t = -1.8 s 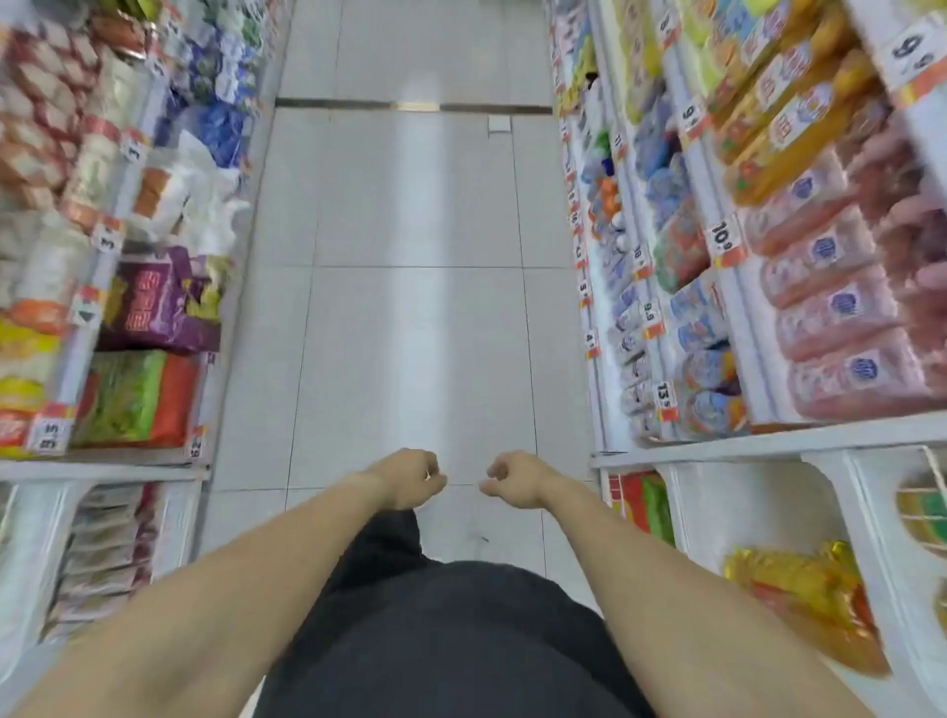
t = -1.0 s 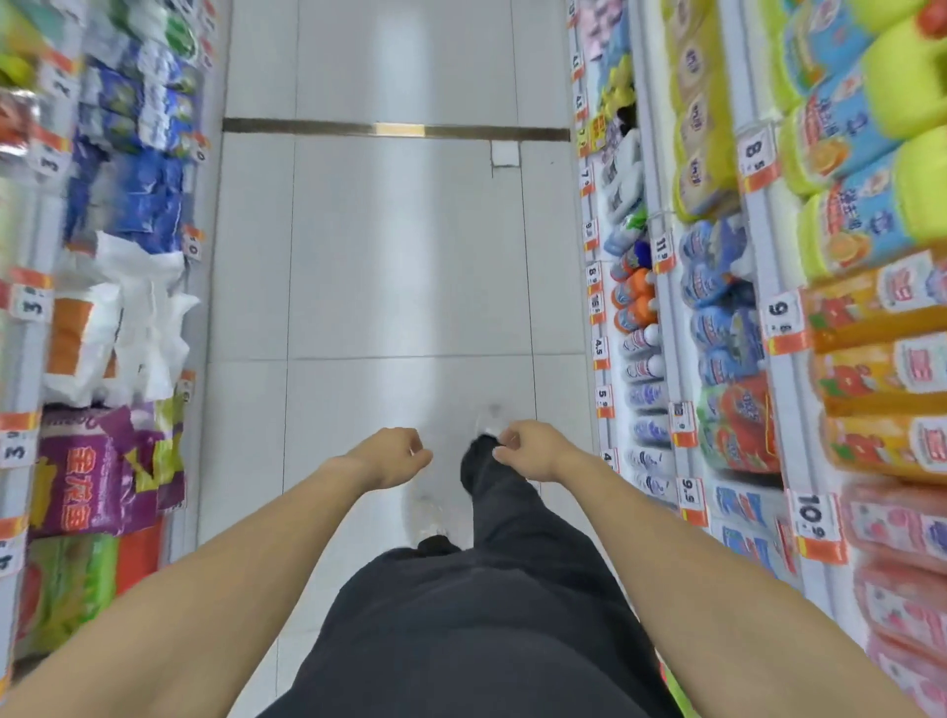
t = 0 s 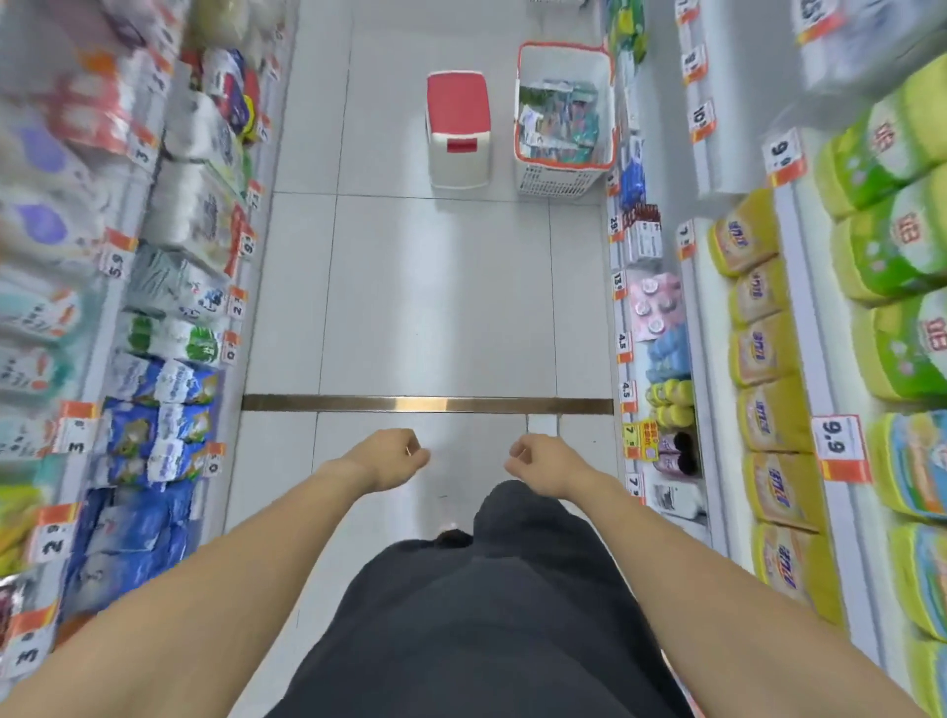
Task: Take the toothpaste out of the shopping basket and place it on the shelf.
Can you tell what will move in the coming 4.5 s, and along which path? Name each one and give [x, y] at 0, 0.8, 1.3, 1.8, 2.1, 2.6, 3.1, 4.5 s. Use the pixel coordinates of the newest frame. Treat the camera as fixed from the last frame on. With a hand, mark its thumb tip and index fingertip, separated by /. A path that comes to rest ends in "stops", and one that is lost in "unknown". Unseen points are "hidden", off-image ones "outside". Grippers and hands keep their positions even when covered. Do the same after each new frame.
white toothpaste box with blue badge and leafy back: hidden hidden hidden [583, 0] [583, 0] [535, 97] [550, 83] [617, 38]
white toothpaste box with green badge and cartoon back: hidden hidden hidden [595, 69] [595, 69] [564, 132] [555, 124] [624, 65]
left hand: [425, 450]/[415, 457] [430, 25]/[420, 44] outside outside outside [561, 103]/[570, 105] [575, 75]/[579, 74] [626, 27]/[628, 26]
right hand: [508, 461]/[513, 458] [479, 45]/[485, 61] outside outside [577, 31]/[573, 25] [589, 128]/[595, 140] [575, 116]/[588, 128] [642, 67]/[639, 76]

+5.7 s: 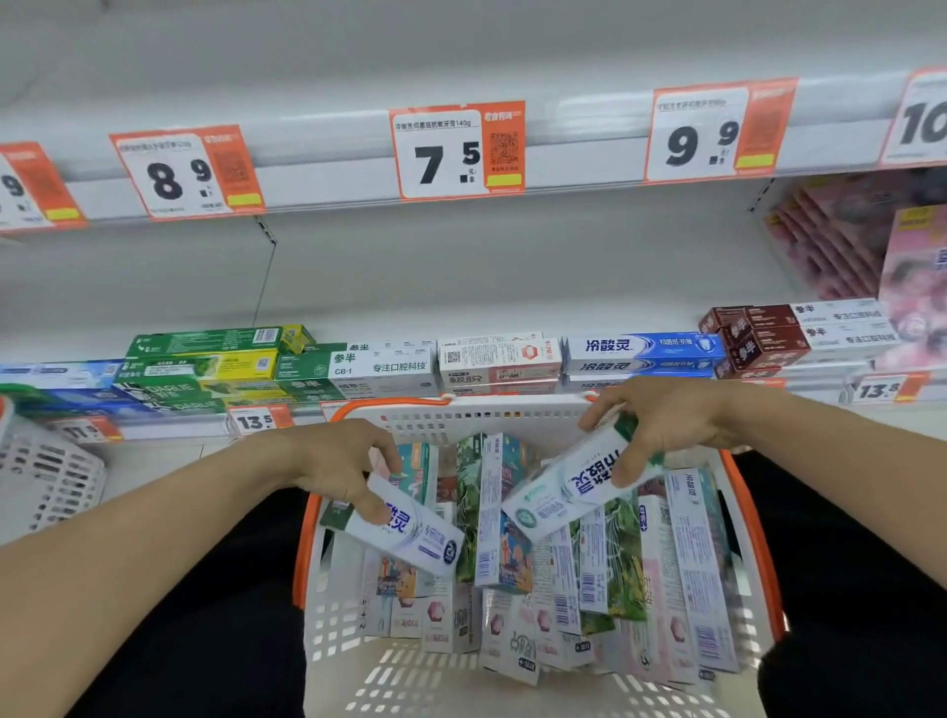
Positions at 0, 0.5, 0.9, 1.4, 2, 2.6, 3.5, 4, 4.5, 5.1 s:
white toothpaste box with blue badge and leafy back: [397, 526] [478, 468] [517, 461] [679, 312] outside [825, 29] [819, 40] [874, 32] [862, 42] [876, 35]
white toothpaste box with green badge and cartoon back: [580, 477] [572, 422] [587, 438] [802, 177] outside outside outside outside outside outside
left hand: [390, 517]/[402, 473] [455, 365]/[455, 367] [529, 358]/[522, 343] [623, 183]/[597, 210] outside [747, 48]/outside [720, 77]/[750, 21] [794, 92]/[810, 21] [775, 90]/[794, 26] [683, 283]/[680, 258]
right hand: [622, 485]/[587, 438] [561, 348]/[546, 343] [539, 350]/[556, 355] [814, 216]/[826, 137] outside outside outside outside outside [757, 293]/[743, 262]

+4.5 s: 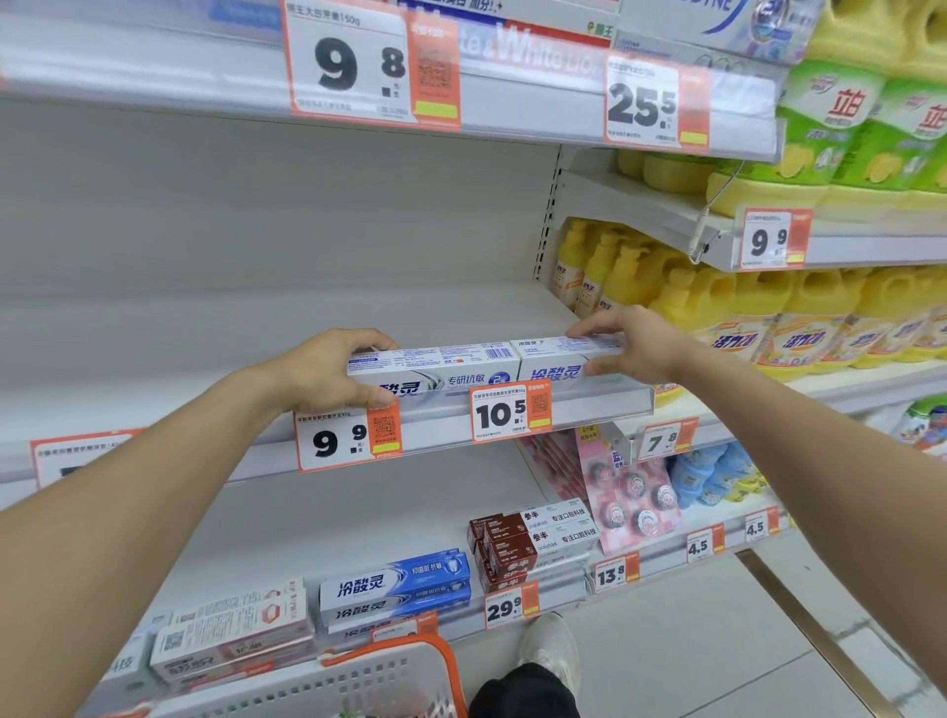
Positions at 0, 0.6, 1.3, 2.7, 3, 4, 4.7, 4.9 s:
white toothpaste box with blue badge and leafy back: outside outside outside [178, 705] [222, 610] [417, 335] stops
white toothpaste box with green badge and cartoon back: outside outside outside outside outside [186, 373] [399, 293] [435, 263]
left hand: [389, 399]/[397, 359] [312, 565]/[308, 543] outside [116, 710]/[133, 669] [126, 627]/[142, 576] [248, 389]/[225, 372] [389, 373]/[351, 294] [443, 327]/[402, 307]
right hand: [582, 369]/[569, 337] [368, 567]/[374, 532] outside/[349, 682] [190, 656]/[208, 622] [240, 549]/[242, 527] [413, 341]/[397, 332] [439, 278]/[445, 265] [433, 271]/[437, 275]

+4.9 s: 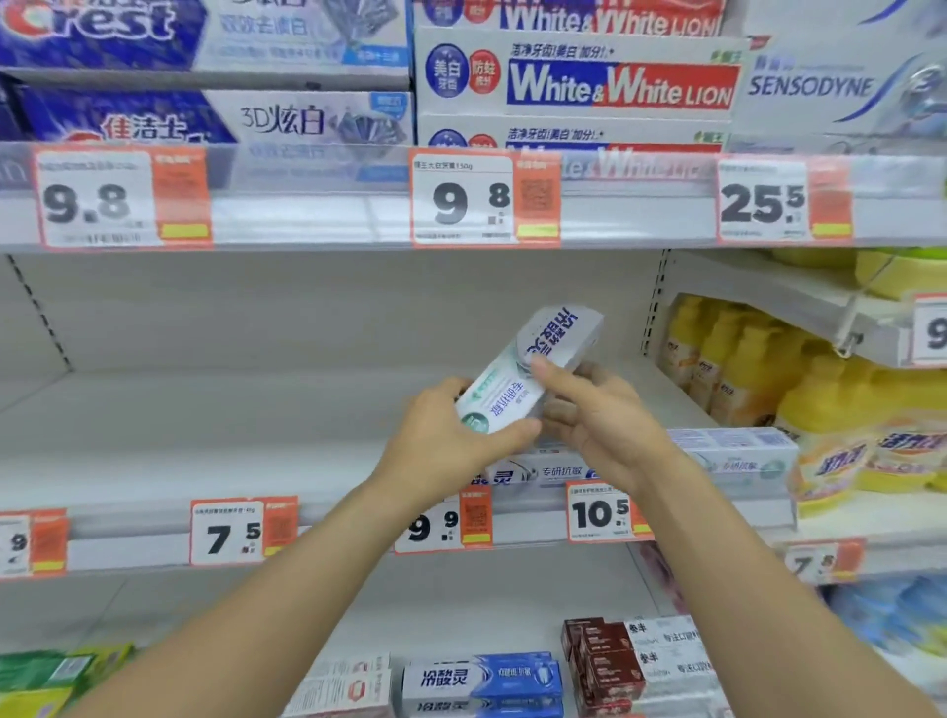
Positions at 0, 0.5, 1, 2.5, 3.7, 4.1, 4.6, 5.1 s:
white toothpaste box with green badge and cartoon back: [530, 370] [652, 350] [676, 410] [682, 421] stops
left hand: [537, 425]/[498, 401] [605, 453]/[568, 401] [605, 460]/[568, 406] outside outside outside outside outside
right hand: [529, 368]/[534, 365] [656, 374]/[675, 320] [708, 424]/[671, 384] outside outside outside outside outside

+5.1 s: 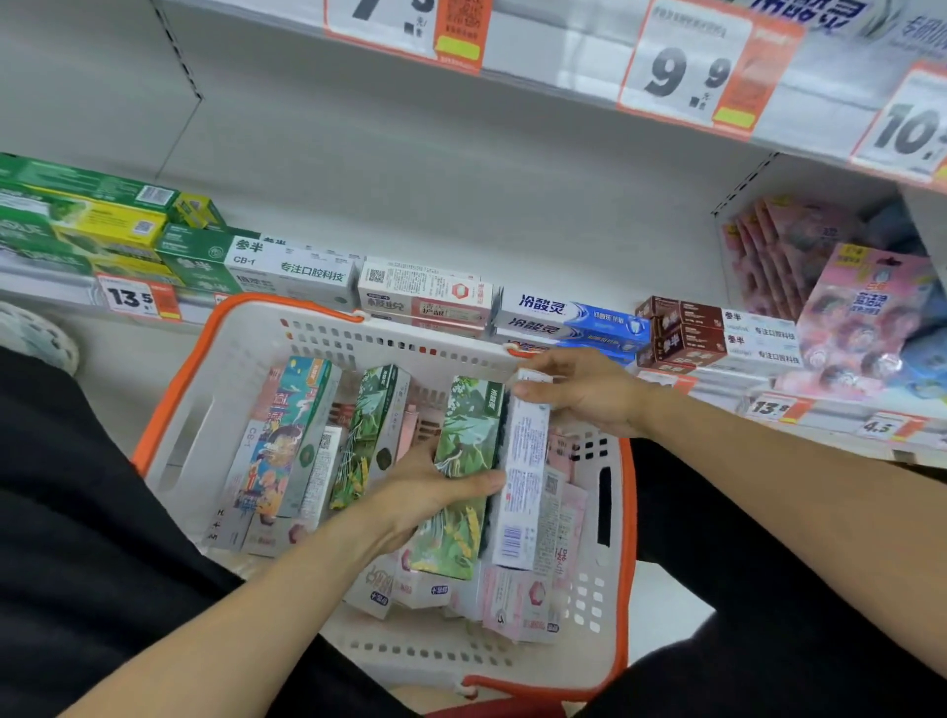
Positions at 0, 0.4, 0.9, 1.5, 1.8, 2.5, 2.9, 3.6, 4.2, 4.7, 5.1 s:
white toothpaste box with blue badge and leafy back: [457, 477] [461, 475] [465, 404] [787, 23] outside outside outside outside outside outside outside
white toothpaste box with green badge and cartoon back: [522, 471] [519, 463] [533, 385] outside outside outside outside outside outside stops
left hand: [505, 491]/[490, 451] [501, 477]/[485, 445] [518, 397]/[487, 354] outside outside outside outside outside outside outside outside
right hand: [517, 399]/[517, 380] [509, 441]/[519, 411] [511, 329]/[498, 314] [896, 77]/outside outside outside outside outside outside outside outside

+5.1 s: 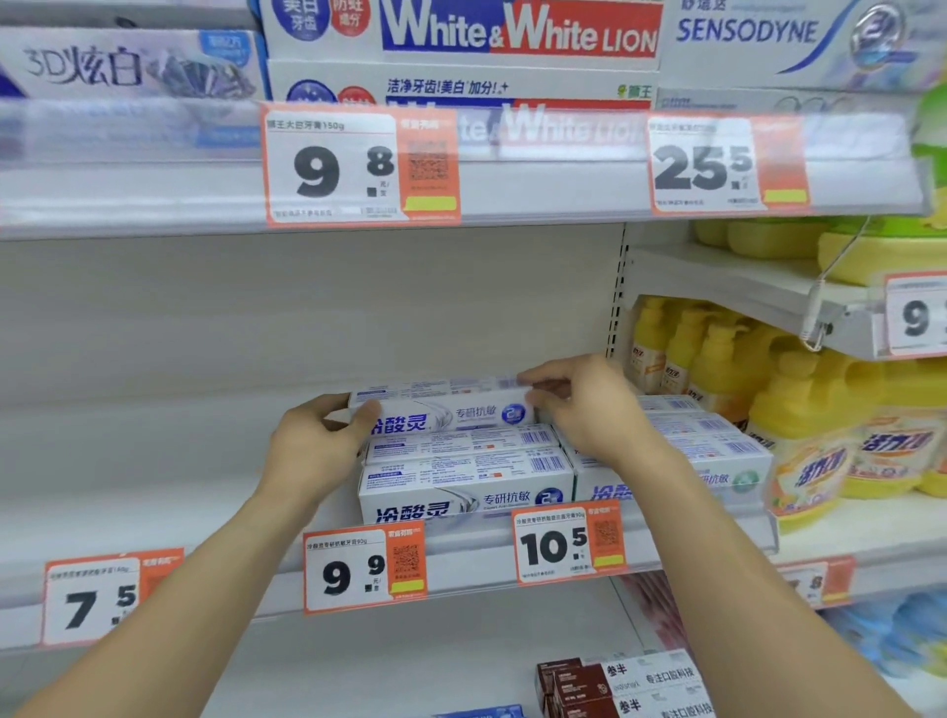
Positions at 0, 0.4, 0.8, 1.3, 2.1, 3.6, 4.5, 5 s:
left hand: [375, 402]/[368, 403] [384, 426]/[365, 426] [547, 463]/[496, 420] [556, 481]/[511, 418] outside outside outside outside
right hand: [535, 391]/[521, 375] [561, 388]/[550, 386] [563, 434]/[568, 415] [560, 453]/[566, 419] outside outside outside outside

